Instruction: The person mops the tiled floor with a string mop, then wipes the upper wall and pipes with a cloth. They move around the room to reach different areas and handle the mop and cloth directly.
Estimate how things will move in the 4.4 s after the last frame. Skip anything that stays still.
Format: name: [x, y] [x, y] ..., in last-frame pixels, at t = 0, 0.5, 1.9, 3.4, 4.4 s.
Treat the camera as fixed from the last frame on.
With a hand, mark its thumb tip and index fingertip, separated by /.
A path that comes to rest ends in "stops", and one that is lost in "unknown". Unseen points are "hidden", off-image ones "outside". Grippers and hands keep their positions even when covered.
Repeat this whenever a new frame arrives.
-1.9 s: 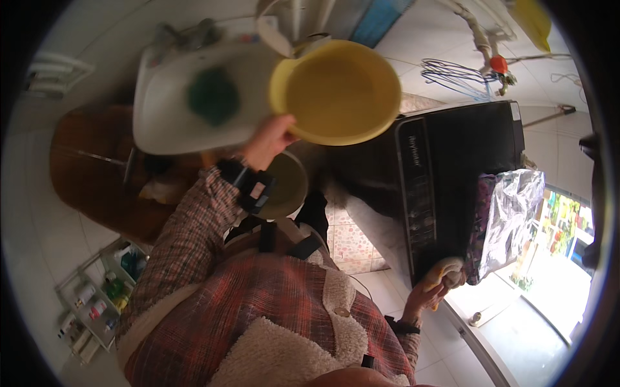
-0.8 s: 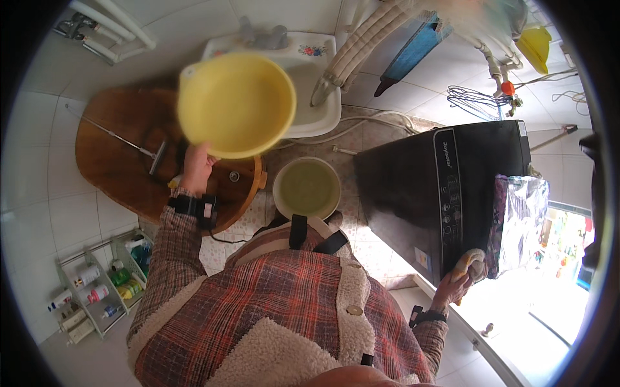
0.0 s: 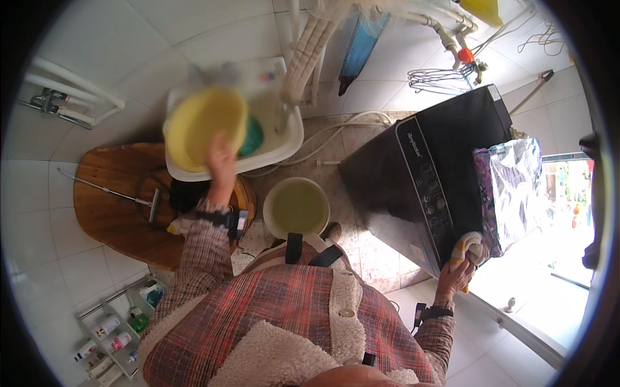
white and orange striped cloth: [469, 252] [457, 252] [490, 226] stops
black washing machine: [428, 179] [428, 179] [416, 158] [406, 156] [385, 176]
left hand: [232, 145]/[220, 136] [345, 143]/[345, 136] [379, 135]/[354, 124] [371, 93]/[354, 85] [532, 239]/[535, 221]
right hand: [451, 264]/[467, 258] [437, 264]/[453, 256] [462, 254]/[452, 237] [452, 262]/[444, 253] [469, 274]/[464, 271]

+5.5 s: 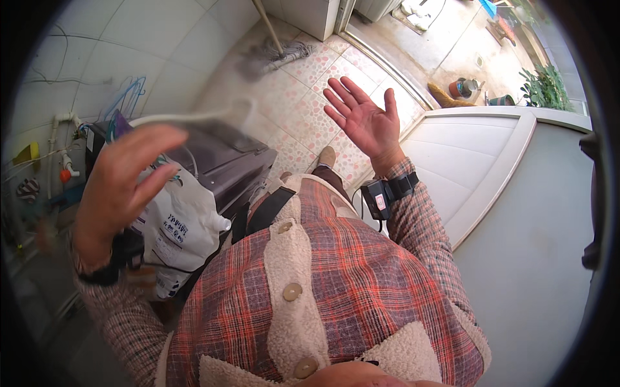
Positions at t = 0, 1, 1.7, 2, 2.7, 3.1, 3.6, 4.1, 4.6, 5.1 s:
string mop with wooden handle: [274, 37] [274, 37] [274, 37] [274, 37] [240, 3] [225, 48] [311, 101] [254, 128] [271, 115] [277, 103]
left hand: [167, 167]/[175, 136] [361, 78]/[354, 73] [262, 65]/[261, 59] [221, 21]/[220, 12] outside outside [403, 33]/[318, 38] [395, 130]/[375, 162] [313, 58]/[293, 57] [364, 143]/[330, 141]
right hand: [391, 86]/[341, 78] [411, 74]/[382, 70] [433, 208]/[437, 203] [427, 213]/[433, 208] [426, 80]/[427, 83] [361, 3]/[354, 5] [298, 88]/[296, 94] [228, 108]/[233, 111] [238, 90]/[244, 93] [247, 88]/[250, 88]

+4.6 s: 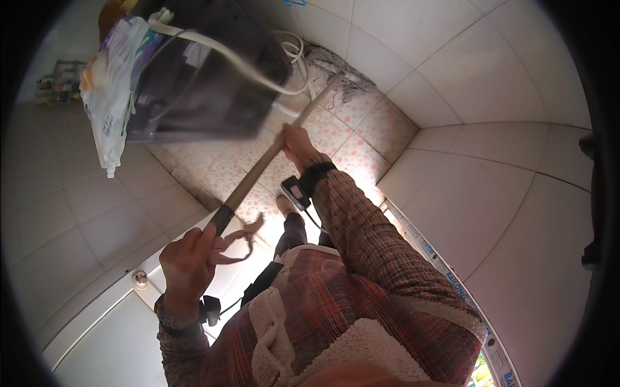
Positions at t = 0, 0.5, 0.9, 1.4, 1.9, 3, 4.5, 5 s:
string mop with wooden handle: [279, 145] [290, 151] [256, 106] [308, 126] [255, 98] [305, 126] [300, 207] [308, 198]
left hand: [219, 242]/[212, 230] [166, 269]/[157, 253] [155, 190]/[149, 166] [154, 110]/[173, 76] [115, 130]/[127, 92] [156, 146]/[168, 110] [204, 327]/[195, 306] [238, 300]/[229, 282]
right hand: [284, 122]/[282, 128] [295, 127]/[294, 131] [264, 75]/[263, 79] [320, 108]/[319, 107] [271, 77]/[268, 80] [316, 104]/[317, 107] [278, 221]/[279, 225] [301, 187]/[304, 190]

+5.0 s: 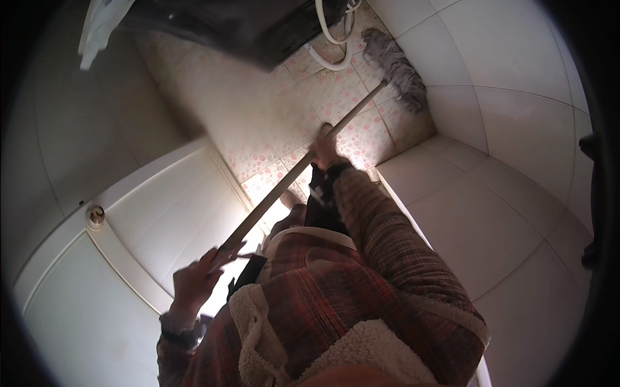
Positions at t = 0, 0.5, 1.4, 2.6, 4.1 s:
string mop with wooden handle: [310, 158] [279, 176] [293, 179] [296, 165] [261, 211]
left hand: [221, 273]/[213, 250] [227, 327]/[218, 315] [243, 327]/[233, 314] [238, 303]/[228, 285] [191, 364]/[178, 356]
right hand: [311, 144]/[313, 148] [266, 184]/[267, 188] [279, 188]/[281, 192] [293, 151]/[300, 146] [240, 224]/[252, 218]

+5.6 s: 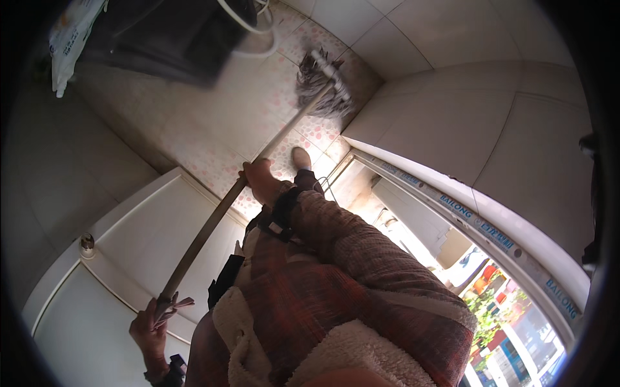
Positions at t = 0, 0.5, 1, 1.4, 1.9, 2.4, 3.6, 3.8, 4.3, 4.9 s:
string mop with wooden handle: [262, 159] [303, 106] [383, 69] [386, 115] [365, 136] [356, 145] [376, 133] [356, 136] [379, 135] [384, 130]
left hand: [165, 314]/[153, 299] [198, 210]/[203, 185] outside unknown
right hand: [248, 164]/[250, 164] [294, 115]/[301, 113] [367, 70]/[373, 58] [382, 146]/[387, 142] [353, 188]/[353, 187] [353, 187]/[352, 186] [376, 175]/[372, 171] [353, 187]/[351, 180] [379, 174]/[374, 171] [387, 175]/[383, 173]

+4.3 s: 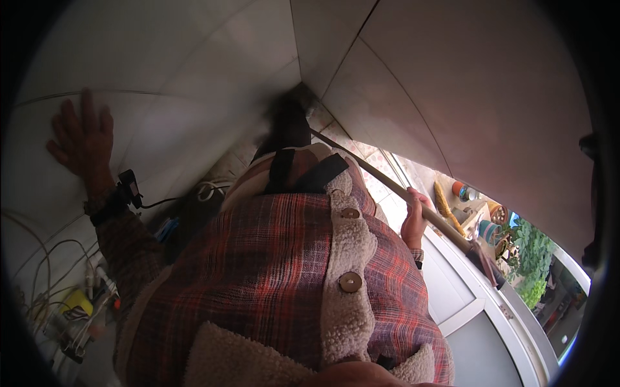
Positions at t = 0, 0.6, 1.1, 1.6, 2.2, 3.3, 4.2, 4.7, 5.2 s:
string mop with wooden handle: [383, 178] [379, 167] [386, 187] [355, 162] [345, 173] [349, 175] [381, 163] [393, 203] [386, 167]
left hand: [102, 104]/[87, 89] [100, 112]/[84, 102] [104, 111]/[88, 97] [107, 110]/[88, 95] [108, 111]/[88, 93] [104, 113]/[89, 100] [100, 117]/[86, 107] [98, 113]/[85, 99] [98, 116]/[82, 105]
right hand: [414, 200]/[410, 198] [417, 188]/[414, 187] [403, 197]/[403, 192] [395, 180]/[391, 174] [363, 183]/[362, 177] [379, 194]/[378, 186] [398, 178]/[399, 177] [416, 226]/[415, 226] [400, 180]/[402, 176]

